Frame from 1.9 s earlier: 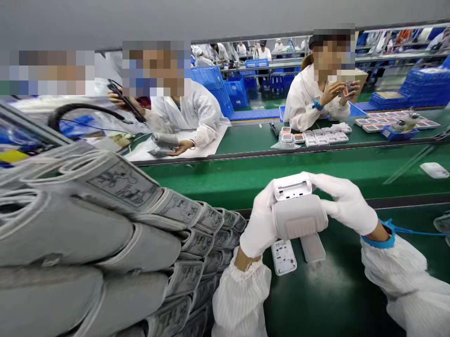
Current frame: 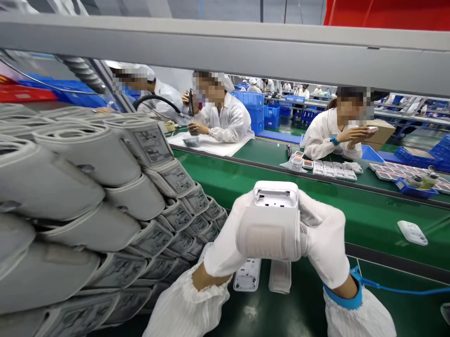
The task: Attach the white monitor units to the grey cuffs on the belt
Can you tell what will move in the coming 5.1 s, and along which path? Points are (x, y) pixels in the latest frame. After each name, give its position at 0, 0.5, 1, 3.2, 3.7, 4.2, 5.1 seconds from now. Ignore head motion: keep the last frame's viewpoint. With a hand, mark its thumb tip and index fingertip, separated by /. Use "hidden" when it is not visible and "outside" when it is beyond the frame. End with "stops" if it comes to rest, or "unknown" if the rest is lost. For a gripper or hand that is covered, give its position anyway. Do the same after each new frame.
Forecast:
white monitor with grey cuff attached: (271, 223) (251, 189) (248, 174) (273, 183) stops
white monitor unit: (412, 233) (412, 233) (412, 233) hidden hidden hidden (222, 184)
rolled grey cuff: (280, 276) (280, 276) (280, 276) (280, 276) (280, 276) (280, 276) (287, 235)
left hand: (278, 204)/(276, 210) (264, 181)/(269, 175) (260, 173)/(263, 165) unknown
right hand: (276, 218)/(280, 188) (263, 194)/(257, 162) (256, 174)/(253, 164) unknown

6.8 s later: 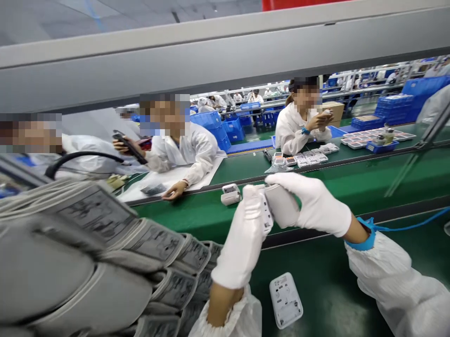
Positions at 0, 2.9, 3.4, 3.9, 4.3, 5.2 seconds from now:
rolled grey cuff: (283, 204) (271, 216) (268, 224) (271, 219) (283, 217) (266, 218)
right hand: (276, 215)/(267, 182) (290, 204)/(273, 177) (290, 207)/(271, 190) (289, 205)/(268, 187) (301, 200)/(282, 193) (286, 201)/(272, 205)

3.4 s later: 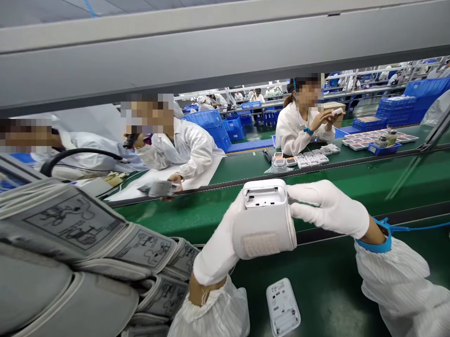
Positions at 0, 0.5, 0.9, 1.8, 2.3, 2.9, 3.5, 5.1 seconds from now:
white monitor unit: (265, 195) (258, 197) (241, 209) (226, 206) (252, 194) (276, 181) (274, 190) (253, 201)
rolled grey cuff: (264, 231) (256, 234) (243, 252) (211, 249) (246, 230) (279, 209) (282, 222) (256, 214)
left hand: (258, 188)/(264, 183) (271, 194)/(276, 179) (265, 200)/(275, 174) unknown
right hand: (287, 212)/(268, 195) (286, 211)/(265, 190) (299, 205)/(280, 197) (284, 206)/(269, 210) (285, 204)/(265, 193) (287, 206)/(275, 198) (286, 207)/(272, 180) (275, 195)/(274, 172)

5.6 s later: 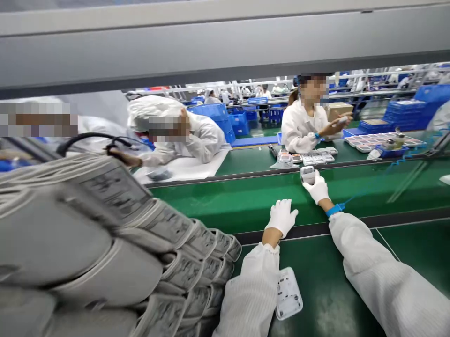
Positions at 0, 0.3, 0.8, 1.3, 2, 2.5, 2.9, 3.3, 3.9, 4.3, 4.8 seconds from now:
white monitor unit: (307, 171) (302, 172) (309, 172) (338, 179) stops
rolled grey cuff: (309, 179) (303, 180) (310, 181) (341, 189) stops
rolled grey cuff: hidden hidden hidden hidden outside outside outside (434, 280) (400, 242) stops
rolled grey cuff: hidden hidden hidden hidden hidden hidden outside (368, 310) (379, 325) (355, 278) (356, 235)
rolled grey cuff: hidden hidden hidden hidden hidden hidden (418, 261) (343, 264) (343, 264) (334, 266) (323, 268)
rolled grey cuff: hidden hidden hidden hidden hidden hidden (409, 256) (286, 263) stops
left hand: (296, 211)/(291, 202) (292, 214)/(288, 205) (281, 201)/(276, 200) (345, 227)/(335, 216) (360, 258)/(354, 239) (357, 257)/(353, 241) (381, 277)/(378, 244) (348, 289)/(348, 288) (345, 303)/(358, 303) (349, 288)/(334, 269) (333, 275)/(321, 231)
right hand: (306, 183)/(317, 171) (304, 182)/(307, 173) (292, 183)/(292, 183) (309, 216)/(304, 205) outside outside outside (440, 257)/(407, 238) (395, 289)/(421, 232) (349, 268)/(345, 256) (356, 243)/(351, 226)

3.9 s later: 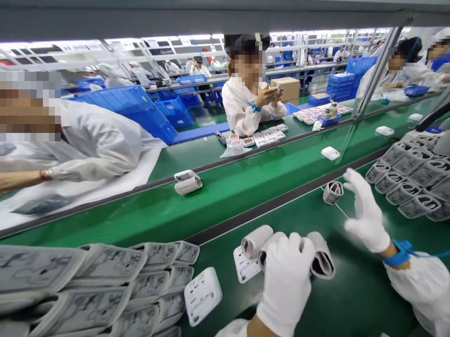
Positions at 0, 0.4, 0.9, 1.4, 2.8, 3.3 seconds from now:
rolled grey cuff: (320, 257) (305, 232) (303, 198) (309, 200) stops
rolled grey cuff: (271, 250) (273, 243) (275, 235) (276, 231) (284, 210) (284, 210)
rolled grey cuff: (257, 242) (257, 242) (257, 242) (235, 229) hidden hidden
left hand: (297, 254)/(305, 250) (302, 240)/(289, 231) (287, 237)/(273, 204) (268, 239)/(266, 225) (238, 226)/(226, 232) (234, 234)/(223, 214)
right hand: (328, 228)/(341, 180) (299, 226)/(298, 218) (303, 204)/(299, 192) (271, 244)/(271, 229) (245, 223)/(252, 214) (244, 239)/(236, 213)

